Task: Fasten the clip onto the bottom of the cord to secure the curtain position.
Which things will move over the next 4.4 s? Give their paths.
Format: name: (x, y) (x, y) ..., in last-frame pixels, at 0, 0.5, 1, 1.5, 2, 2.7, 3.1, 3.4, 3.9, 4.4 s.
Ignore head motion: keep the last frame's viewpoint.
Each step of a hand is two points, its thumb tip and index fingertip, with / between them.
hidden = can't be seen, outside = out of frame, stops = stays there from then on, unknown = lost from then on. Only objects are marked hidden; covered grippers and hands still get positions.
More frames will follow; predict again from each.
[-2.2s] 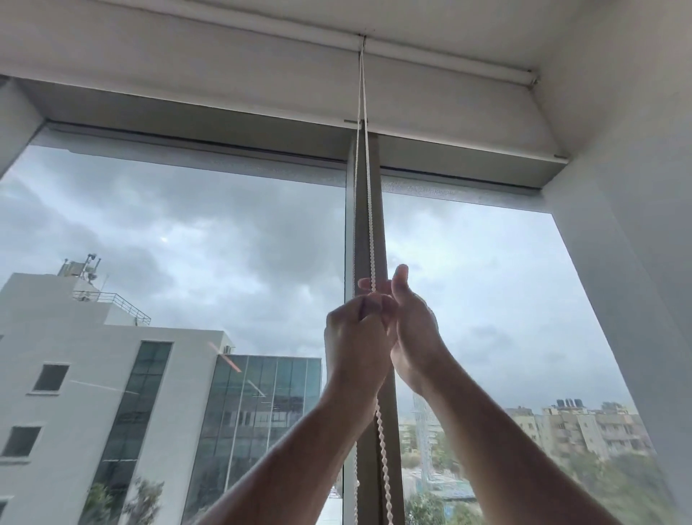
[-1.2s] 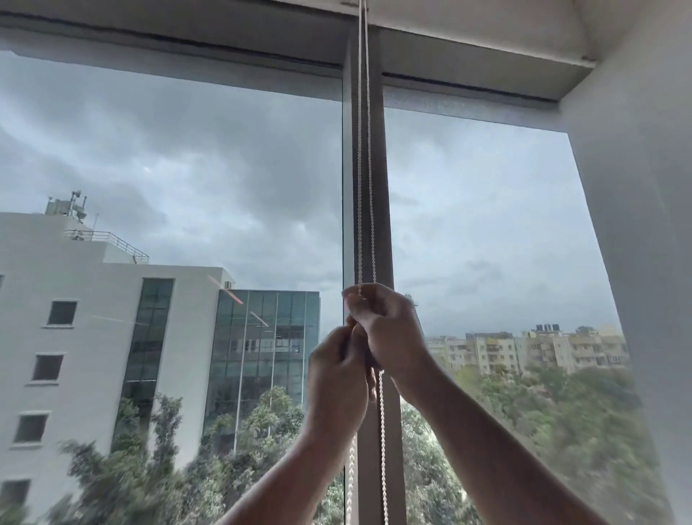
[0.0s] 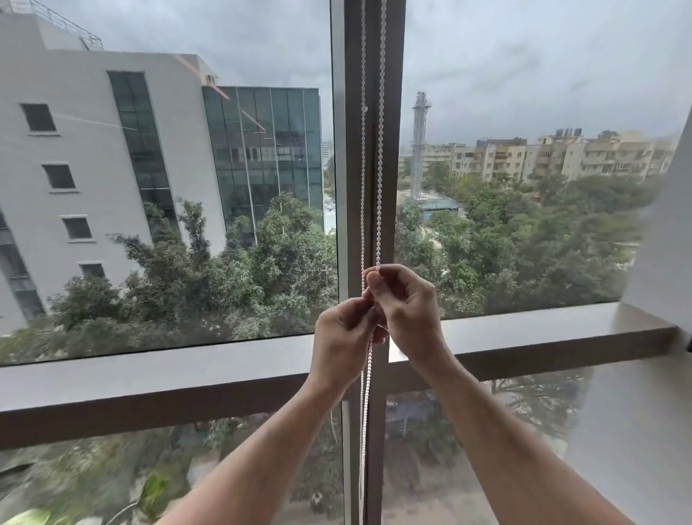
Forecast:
white beaded cord loop: (372, 284) (377, 327) (373, 332) (378, 338) (382, 343) (377, 350) (373, 346) (373, 345) (372, 337) (366, 335)
black cylindrical clip body: (419, 334) (421, 335) (422, 336) (419, 344) (385, 391) (380, 393) (375, 388) (376, 384) (372, 379) (373, 378)
left hand: (378, 307)/(389, 316) (387, 358)/(392, 358) (379, 383)/(369, 383) (393, 398)/(395, 382) (398, 400)/(395, 370) (396, 405)/(388, 366) (387, 403)/(381, 368) (389, 397)/(383, 363) (385, 393)/(378, 360) (385, 393)/(378, 361)
right hand: (369, 275)/(365, 275) (412, 325)/(412, 326) (411, 343)/(425, 330) (408, 350)/(416, 344) (386, 402)/(384, 383) (382, 408)/(382, 384) (385, 411)/(379, 386) (400, 373)/(401, 367) (397, 347)/(407, 347) (403, 351)/(408, 349)

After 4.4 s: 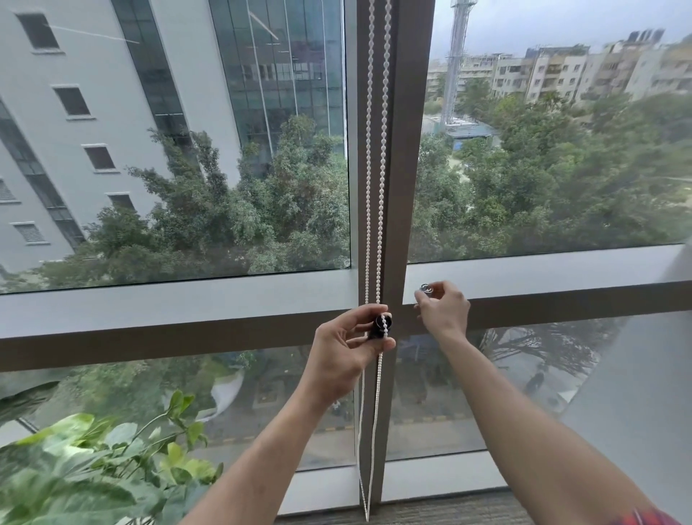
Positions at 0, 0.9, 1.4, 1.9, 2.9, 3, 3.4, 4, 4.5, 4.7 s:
white beaded cord loop: (375, 276) (373, 283) (372, 283) (369, 283) (369, 286) (369, 288) (383, 296) (368, 324) (370, 352) (372, 373)
black cylindrical clip body: (381, 326) (375, 332) (367, 336) (361, 339) (361, 347) (361, 352) (368, 362) (377, 398) (383, 448) (387, 478)
small gray clip cap: (426, 291) (398, 324) (377, 326) (366, 331) (364, 333) (364, 334) (369, 349) (364, 394) (371, 447) (375, 476)
left hand: (394, 341)/(388, 305) (391, 345)/(382, 310) (385, 348)/(381, 309) (379, 352)/(378, 316) (373, 362)/(370, 332) (373, 364)/(370, 333) (379, 374)/(377, 346) (371, 373)/(370, 367) (376, 426)/(377, 422) (381, 446)/(382, 443)
right hand: (419, 292)/(425, 290) (393, 336)/(393, 302) (389, 327)/(376, 306) (381, 332)/(362, 313) (365, 336)/(380, 306) (377, 335)/(375, 326) (378, 363)/(361, 348) (378, 399)/(370, 391) (385, 457)/(381, 443) (387, 491)/(385, 471)

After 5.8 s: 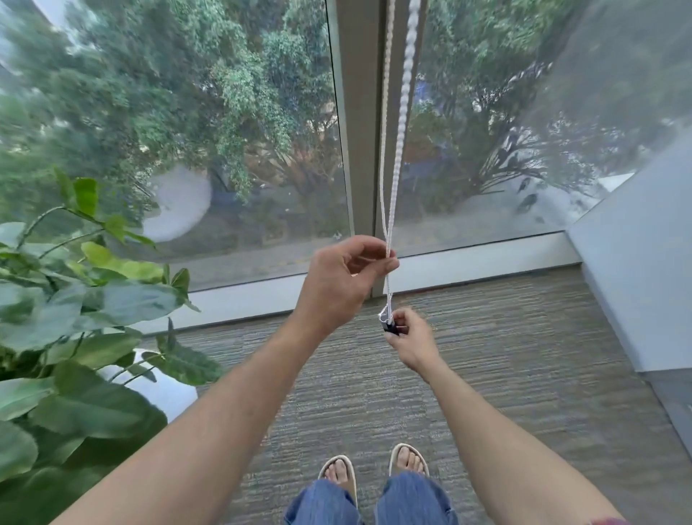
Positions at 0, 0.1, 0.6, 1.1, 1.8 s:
white beaded cord loop: (390, 217) (393, 227) (391, 263) (393, 252) outside
black cylindrical clip body: (397, 329) (397, 332) (392, 343) (377, 341) (377, 341)
left hand: (394, 263)/(394, 254) (394, 272)/(394, 264) (396, 299)/(396, 292) (391, 303)/(391, 297) (406, 115)/(410, 99)
right hand: (386, 337)/(389, 324) (385, 340)/(389, 326) (387, 349)/(388, 338) (387, 342)/(386, 323) (413, 101)/(388, 88)

